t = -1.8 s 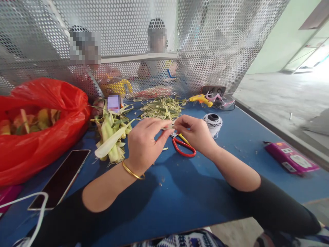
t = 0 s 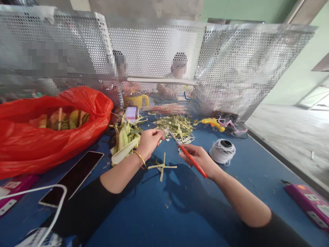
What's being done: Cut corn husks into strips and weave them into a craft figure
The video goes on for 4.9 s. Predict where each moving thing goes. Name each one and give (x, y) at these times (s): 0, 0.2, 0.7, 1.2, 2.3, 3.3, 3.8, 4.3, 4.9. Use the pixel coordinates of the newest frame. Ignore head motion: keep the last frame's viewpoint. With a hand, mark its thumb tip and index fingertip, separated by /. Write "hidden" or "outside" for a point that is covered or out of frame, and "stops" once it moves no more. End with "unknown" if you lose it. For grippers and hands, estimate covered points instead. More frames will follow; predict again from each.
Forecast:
pale tapered corn husk piece: (164, 133) (164, 133) (163, 131) (181, 150) (175, 135) (176, 138) (176, 138) (180, 134) (177, 136)
red and yellow handled scissors: (184, 150) (184, 150) (185, 151) (187, 165) stops
left hand: (167, 131)/(165, 137) (166, 132)/(165, 137) (166, 129)/(164, 135) (180, 155)/(183, 139) (187, 147)/(183, 150) (185, 145)/(180, 151) (187, 146)/(181, 149) (188, 151)/(184, 151) (188, 149)/(181, 149)
right hand: (175, 155)/(179, 157) (175, 155)/(180, 158) (182, 154)/(186, 152) (183, 147)/(180, 148) (183, 149)/(184, 144) (183, 151)/(179, 154) (184, 150)/(184, 153) (182, 151)/(188, 147) (184, 149)/(187, 147)

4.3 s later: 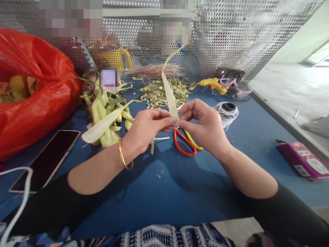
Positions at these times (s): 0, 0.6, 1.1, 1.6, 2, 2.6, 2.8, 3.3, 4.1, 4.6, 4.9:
pale tapered corn husk piece: (170, 97) (166, 101) (167, 107) (166, 108) (166, 103) (169, 98) (170, 99) (173, 97) (167, 101) (168, 95) (173, 96)
right hand: (174, 120)/(182, 114) (176, 117)/(181, 114) (177, 119)/(173, 123) (176, 120)/(172, 124) (177, 119)/(173, 123) (177, 117)/(180, 118) (177, 118)/(181, 123) (176, 116)/(184, 123) (178, 116)/(177, 120) stops

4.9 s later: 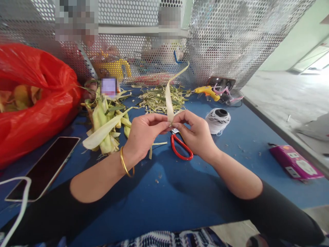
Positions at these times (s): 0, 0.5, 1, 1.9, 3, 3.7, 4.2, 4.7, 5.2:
pale tapered corn husk piece: (169, 104) (172, 105) (164, 106) (166, 107) (167, 106) (167, 108) (167, 113) (166, 108) (169, 109)
right hand: (175, 124)/(175, 127) (175, 125)/(178, 117) (174, 122)/(180, 117) (174, 122)/(173, 129) (177, 118)/(179, 120) (176, 122)/(176, 124) (176, 122)/(179, 126) (176, 122)/(172, 126) (175, 121)/(177, 126)

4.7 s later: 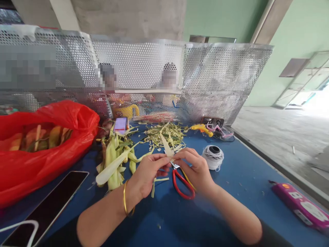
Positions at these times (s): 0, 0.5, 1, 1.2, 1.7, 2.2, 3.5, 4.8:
pale tapered corn husk piece: (167, 148) (169, 147) (171, 147) (167, 147) (168, 146) (168, 150) (170, 154) (171, 162)

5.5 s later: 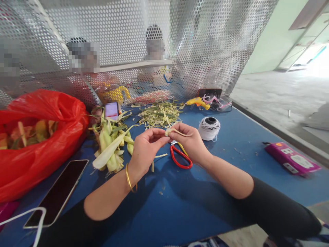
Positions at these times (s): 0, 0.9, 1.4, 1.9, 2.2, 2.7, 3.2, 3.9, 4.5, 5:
pale tapered corn husk piece: (169, 132) (169, 133) (154, 123) (143, 116) (144, 116) (150, 122) (148, 123) (143, 126) (143, 127) (146, 124)
red and yellow handled scissors: (177, 149) (177, 149) (176, 144) (171, 133) (171, 134) (172, 135) (172, 133) (169, 133) (168, 133) (172, 129)
left hand: (171, 137)/(167, 134) (170, 135)/(165, 136) (154, 124)/(154, 127) (142, 120)/(143, 120) (142, 121)/(143, 120) (148, 125)/(148, 125) (147, 123)/(146, 123) (148, 124)/(149, 121) (149, 126)/(151, 121) (146, 124)/(148, 123)
right hand: (167, 132)/(170, 135) (166, 135)/(170, 139) (184, 150)/(180, 144) (168, 143)/(168, 133) (168, 146)/(167, 132) (167, 144)/(167, 136) (166, 140)/(168, 131) (167, 139)/(167, 126) (167, 139)/(167, 128) (170, 133)/(171, 125)

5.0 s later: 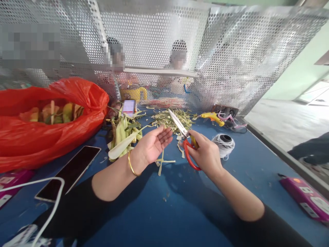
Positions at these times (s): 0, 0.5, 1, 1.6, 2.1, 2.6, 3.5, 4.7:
pale tapered corn husk piece: (164, 128) (175, 134) (180, 146) (172, 154) (176, 163) (164, 154) hidden hidden
red and yellow handled scissors: (188, 138) (187, 153) (197, 164) (197, 164) (197, 164) (188, 155) (189, 187) (194, 150)
left hand: (164, 127)/(166, 128) (175, 132)/(173, 134) (181, 146)/(178, 147) (174, 153)/(170, 154) (182, 168)/(177, 163) (170, 155)/(166, 155) (164, 167)/(163, 174) (146, 156)/(145, 160)
right hand: (184, 142)/(186, 134) (181, 149)/(182, 142) (180, 147)/(179, 147) (171, 155)/(173, 160) (176, 165)/(178, 170) (204, 164)/(201, 161) (213, 213)/(209, 210) (203, 158)/(202, 158)

